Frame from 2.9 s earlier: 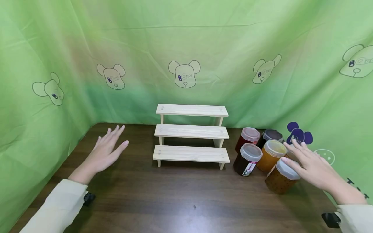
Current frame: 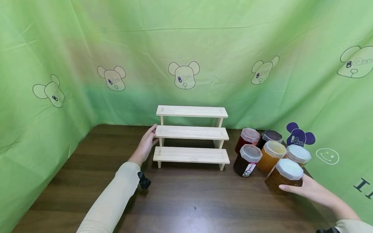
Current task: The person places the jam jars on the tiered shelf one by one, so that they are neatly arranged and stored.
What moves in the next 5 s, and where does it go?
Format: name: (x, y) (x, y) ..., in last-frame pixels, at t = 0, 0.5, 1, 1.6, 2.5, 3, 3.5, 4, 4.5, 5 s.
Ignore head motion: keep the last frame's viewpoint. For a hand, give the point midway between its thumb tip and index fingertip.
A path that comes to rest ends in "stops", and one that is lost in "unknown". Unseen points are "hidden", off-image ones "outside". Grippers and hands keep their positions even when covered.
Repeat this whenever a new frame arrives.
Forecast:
amber jam jar with dark seeds: (283, 177) (283, 177) (283, 177) (289, 172) (293, 149) (271, 137) (243, 127) (218, 116) (200, 105) (189, 102)
right hand: (294, 175) (291, 177) (291, 177) (297, 173) (300, 153) (278, 140) (250, 129) (225, 117) (207, 107) (196, 104)

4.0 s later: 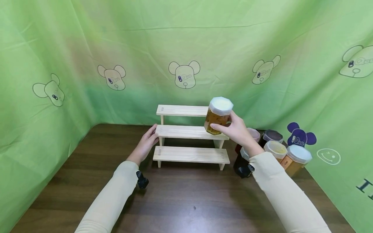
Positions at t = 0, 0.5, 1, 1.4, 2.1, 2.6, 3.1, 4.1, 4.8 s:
amber jam jar with dark seeds: (218, 116) (200, 105) (189, 101) (186, 98) (182, 98) stops
right hand: (225, 117) (207, 107) (197, 103) (194, 100) (190, 98) (190, 98) (191, 98) (192, 98) (202, 100)

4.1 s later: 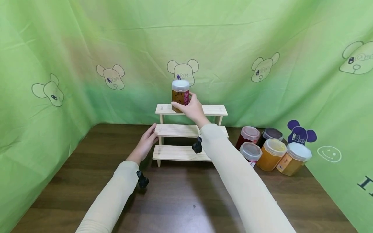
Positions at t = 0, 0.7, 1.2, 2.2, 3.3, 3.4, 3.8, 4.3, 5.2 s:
right hand: (191, 97) (201, 99) (212, 104) (245, 129) (257, 151) (256, 153) (253, 160) (253, 161) (256, 152)

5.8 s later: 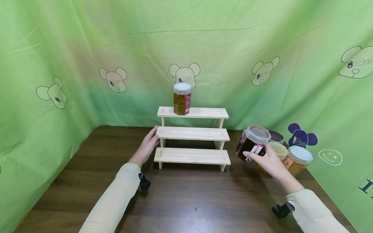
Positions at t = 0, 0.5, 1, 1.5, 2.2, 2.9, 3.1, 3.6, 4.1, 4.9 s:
dark jam jar with pink and white label: (253, 144) (247, 137) (233, 126) (220, 115) (209, 102) (207, 101) stops
right hand: (260, 144) (253, 136) (239, 127) (226, 115) (216, 104) (215, 102) (214, 101) (215, 100) (214, 102) (216, 103)

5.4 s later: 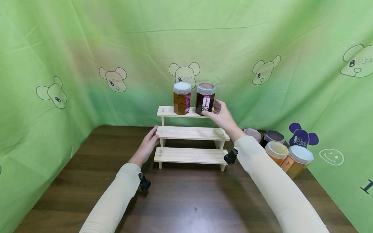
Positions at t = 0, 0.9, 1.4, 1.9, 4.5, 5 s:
right hand: (220, 105) (249, 119) (276, 132) (308, 143) (303, 163) (303, 162)

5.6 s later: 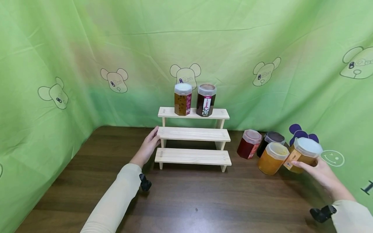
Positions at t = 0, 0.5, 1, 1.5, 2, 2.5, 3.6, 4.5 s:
golden jam jar with orange label: (302, 155) (310, 146) (306, 141) (287, 136) (267, 131) (242, 125) (194, 123) (181, 122)
right hand: (307, 156) (315, 147) (311, 142) (294, 138) (271, 131) (248, 126) (201, 123) (188, 121)

